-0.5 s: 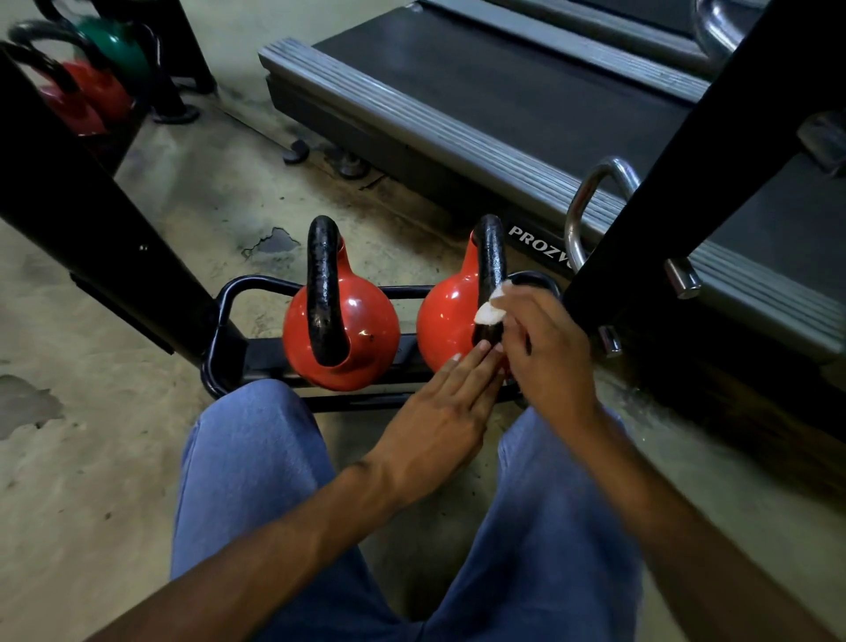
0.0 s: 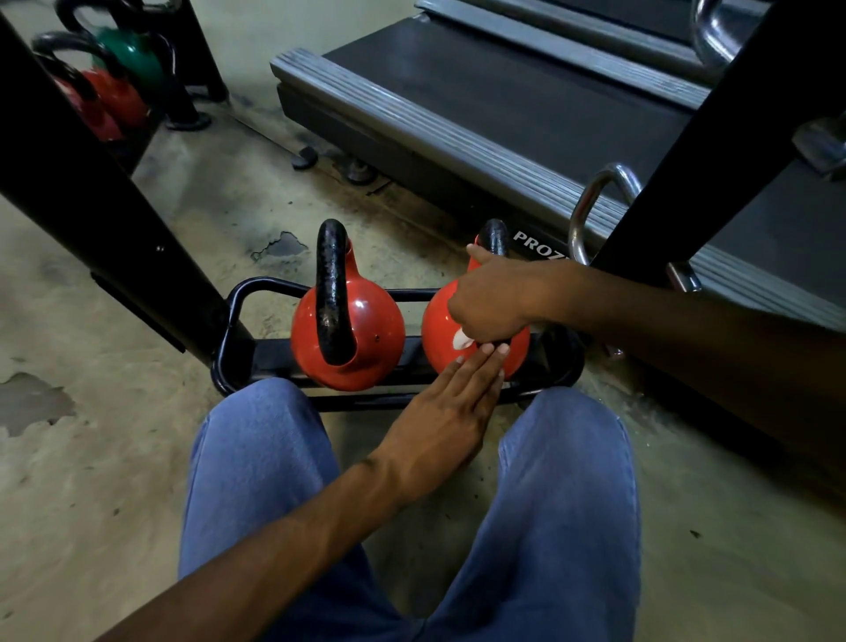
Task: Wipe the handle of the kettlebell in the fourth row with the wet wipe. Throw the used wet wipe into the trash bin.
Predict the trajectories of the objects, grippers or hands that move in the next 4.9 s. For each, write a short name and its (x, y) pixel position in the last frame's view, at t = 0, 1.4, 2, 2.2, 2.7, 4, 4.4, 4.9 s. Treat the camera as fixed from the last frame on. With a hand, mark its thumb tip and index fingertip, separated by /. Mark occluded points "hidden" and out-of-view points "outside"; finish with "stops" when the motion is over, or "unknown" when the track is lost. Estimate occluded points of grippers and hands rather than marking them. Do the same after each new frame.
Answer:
white wet wipe: (463, 339) (496, 257) hidden hidden hidden (551, 307) (773, 354) hidden
left hand: (476, 412)/(495, 363) (478, 388)/(511, 314) (496, 346)/(514, 273) (495, 345)/(514, 272) (494, 346)/(512, 274) (536, 314)/(536, 287) (756, 338)/(751, 339) unknown
right hand: (467, 326)/(484, 329) (502, 263)/(486, 256) (475, 222)/(475, 224) (471, 229)/(468, 232) (512, 228)/(501, 242) (549, 297)/(542, 292) (809, 342)/(805, 333) unknown

